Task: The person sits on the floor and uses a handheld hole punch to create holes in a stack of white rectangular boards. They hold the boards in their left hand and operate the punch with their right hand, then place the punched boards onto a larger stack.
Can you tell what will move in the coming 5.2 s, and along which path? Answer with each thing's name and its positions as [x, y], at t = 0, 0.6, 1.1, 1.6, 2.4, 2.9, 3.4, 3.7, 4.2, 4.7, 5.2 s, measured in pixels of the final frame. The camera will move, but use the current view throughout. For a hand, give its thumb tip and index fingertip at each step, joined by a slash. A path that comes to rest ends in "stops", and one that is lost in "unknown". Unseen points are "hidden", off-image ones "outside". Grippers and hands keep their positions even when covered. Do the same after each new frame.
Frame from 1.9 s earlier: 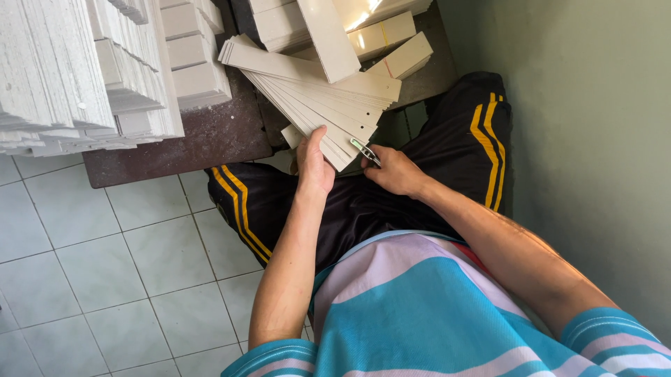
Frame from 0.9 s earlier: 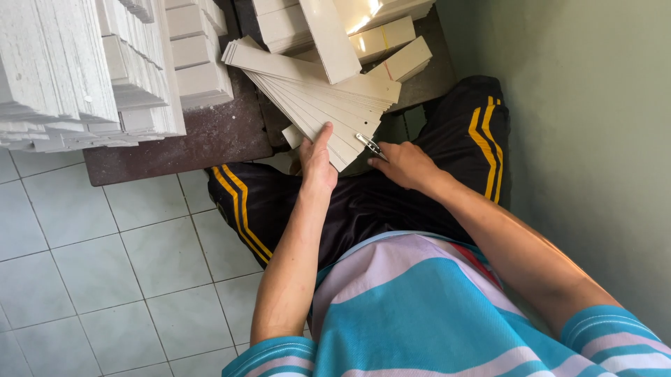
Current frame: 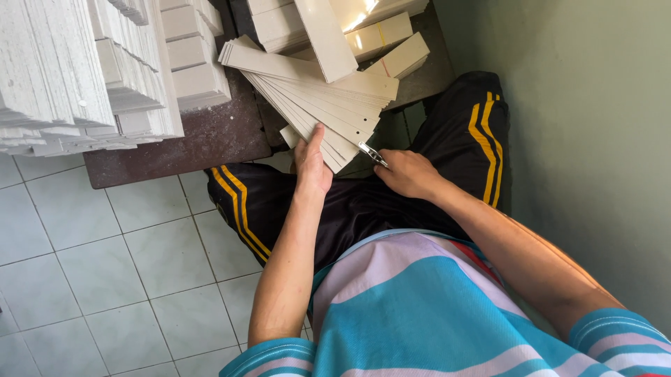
right hand: [377, 166]/[390, 174] [362, 167]/[366, 167] [368, 162]/[379, 161] [370, 164]/[384, 166] [359, 172]/[361, 169] [368, 166]/[376, 161] [377, 161]/[382, 163] [381, 161]/[394, 164] [376, 168]/[387, 176] [363, 169]/[367, 171] [363, 171]/[364, 166]

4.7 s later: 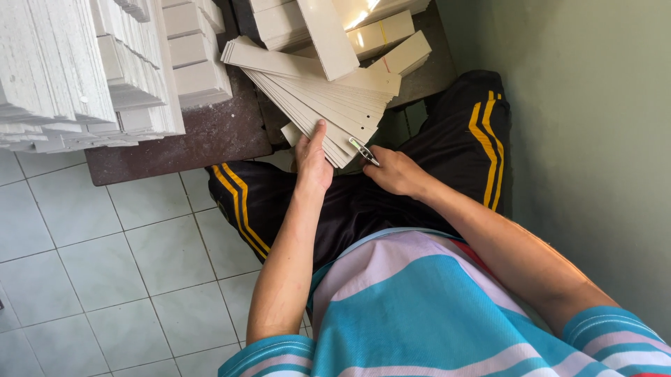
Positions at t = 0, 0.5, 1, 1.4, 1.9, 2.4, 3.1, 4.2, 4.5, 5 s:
right hand: [364, 167]/[368, 169] [363, 169]/[364, 165] [371, 163]/[382, 171] [366, 171]/[383, 174] [361, 173]/[364, 177] [365, 172]/[362, 168] [368, 162]/[386, 164] [374, 170]/[385, 175] [365, 170]/[373, 177] [360, 171]/[362, 166]

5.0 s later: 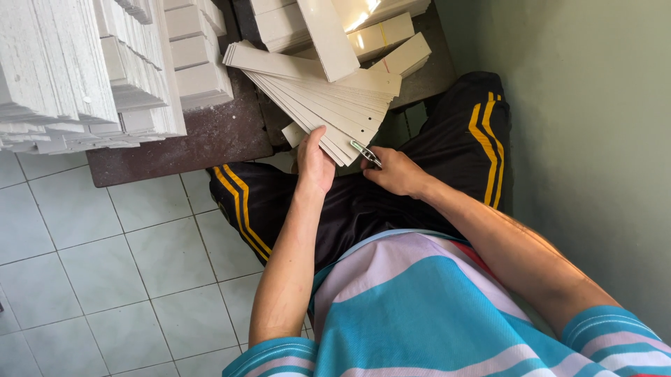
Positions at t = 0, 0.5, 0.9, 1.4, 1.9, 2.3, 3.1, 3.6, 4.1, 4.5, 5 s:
left hand: [325, 123]/[322, 120] [327, 130]/[319, 128] [331, 121]/[323, 120] [317, 129]/[316, 126] [320, 130]/[315, 129] [324, 124]/[319, 120] [325, 132]/[316, 132] [325, 136]/[316, 137] [326, 131]/[317, 133] [320, 125]/[317, 122] [323, 135]/[316, 138]
right hand: [362, 172]/[364, 168] [372, 166]/[381, 166] [374, 165]/[382, 168] [376, 166]/[389, 174] [365, 171]/[373, 177] [361, 174]/[363, 172] [369, 170]/[373, 169] [367, 175]/[375, 179] [356, 177]/[358, 176] [363, 177]/[360, 173] [372, 169]/[380, 164]

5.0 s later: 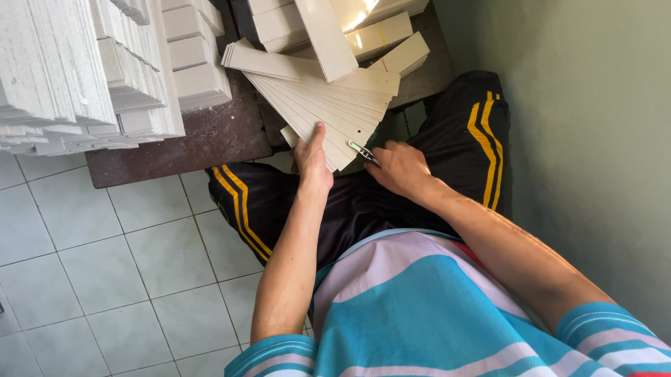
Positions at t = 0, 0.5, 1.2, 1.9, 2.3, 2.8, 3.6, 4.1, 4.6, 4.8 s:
left hand: [321, 135]/[315, 137] [322, 127]/[315, 131] [322, 125]/[318, 129] [316, 117]/[312, 117] [317, 126]/[314, 129] [320, 126]/[316, 131] [324, 114]/[321, 118] [324, 121]/[318, 119] [317, 114]/[316, 117] [297, 119]/[308, 118]
right hand: [370, 168]/[378, 163] [368, 171]/[381, 173] [359, 177]/[366, 181] [360, 175]/[357, 173] [363, 171]/[361, 169] [364, 169]/[372, 170] [348, 175]/[353, 175] [359, 170]/[365, 167] [368, 168]/[368, 168] [372, 168]/[378, 178]

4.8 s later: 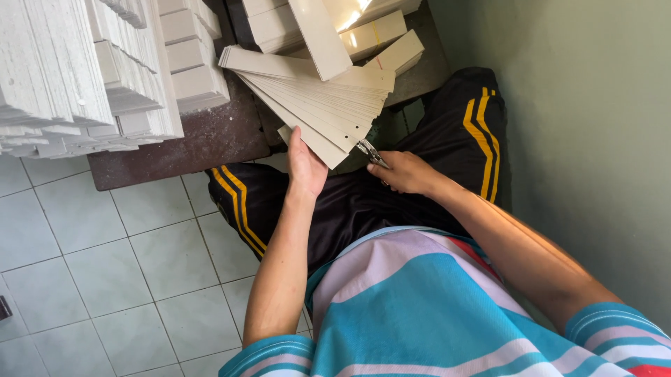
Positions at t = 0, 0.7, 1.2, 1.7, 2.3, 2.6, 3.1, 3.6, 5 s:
metal handheld hole punch: [373, 154] [370, 157] [356, 161] [357, 155] [362, 150] [362, 163] [354, 160] [356, 158] [352, 162]
left hand: [295, 118]/[306, 118] [305, 123]/[310, 119] [308, 126]/[308, 124] [314, 123]/[309, 120] [317, 135]/[311, 136] [317, 128]/[312, 130] [322, 123]/[316, 124] [313, 122]/[314, 120] [319, 122]/[320, 126]
right hand: [370, 166]/[377, 176] [369, 172]/[381, 178] [354, 173]/[361, 179] [356, 172]/[357, 170] [363, 165]/[367, 167] [358, 175]/[372, 178] [353, 173]/[358, 178] [353, 174]/[355, 170] [350, 179]/[352, 177]

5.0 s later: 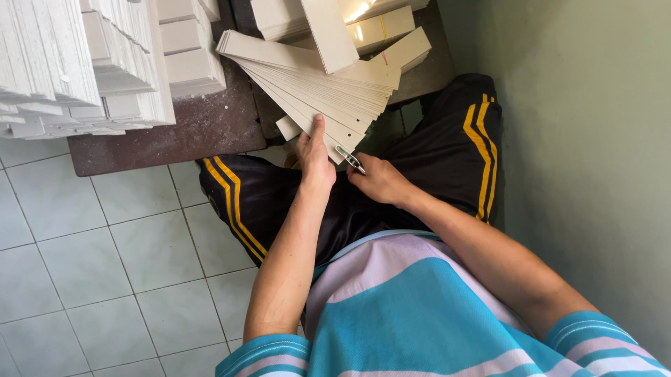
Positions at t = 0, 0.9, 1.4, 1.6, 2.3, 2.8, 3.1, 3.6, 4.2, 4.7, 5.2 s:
bunch of white cardboard strips: [309, 85] [312, 87] [314, 88] [314, 87] [306, 81] [286, 91] [280, 91] [283, 90] [261, 93] [277, 50] [291, 91]
metal handheld hole punch: [352, 160] [352, 161] [370, 172] [403, 115] [401, 94] [367, 142] [371, 149] [374, 150] [372, 138] [322, 65] [324, 89]
left hand: [319, 117]/[319, 121] [316, 111]/[316, 115] [315, 109]/[313, 113] [323, 108]/[313, 113] [345, 84]/[319, 90] [325, 119]/[307, 115] [317, 135]/[277, 117] [317, 135]/[285, 120] [303, 149]/[286, 137] [296, 111]/[274, 94] [317, 109]/[292, 97]
right hand: [349, 177]/[351, 175] [350, 173]/[362, 182] [371, 183]/[367, 186] [391, 129]/[397, 139] [390, 95]/[377, 100] [356, 145]/[344, 137] [360, 156]/[350, 156] [363, 158]/[356, 160] [358, 147]/[358, 153] [283, 118]/[305, 76] [294, 135]/[311, 93]

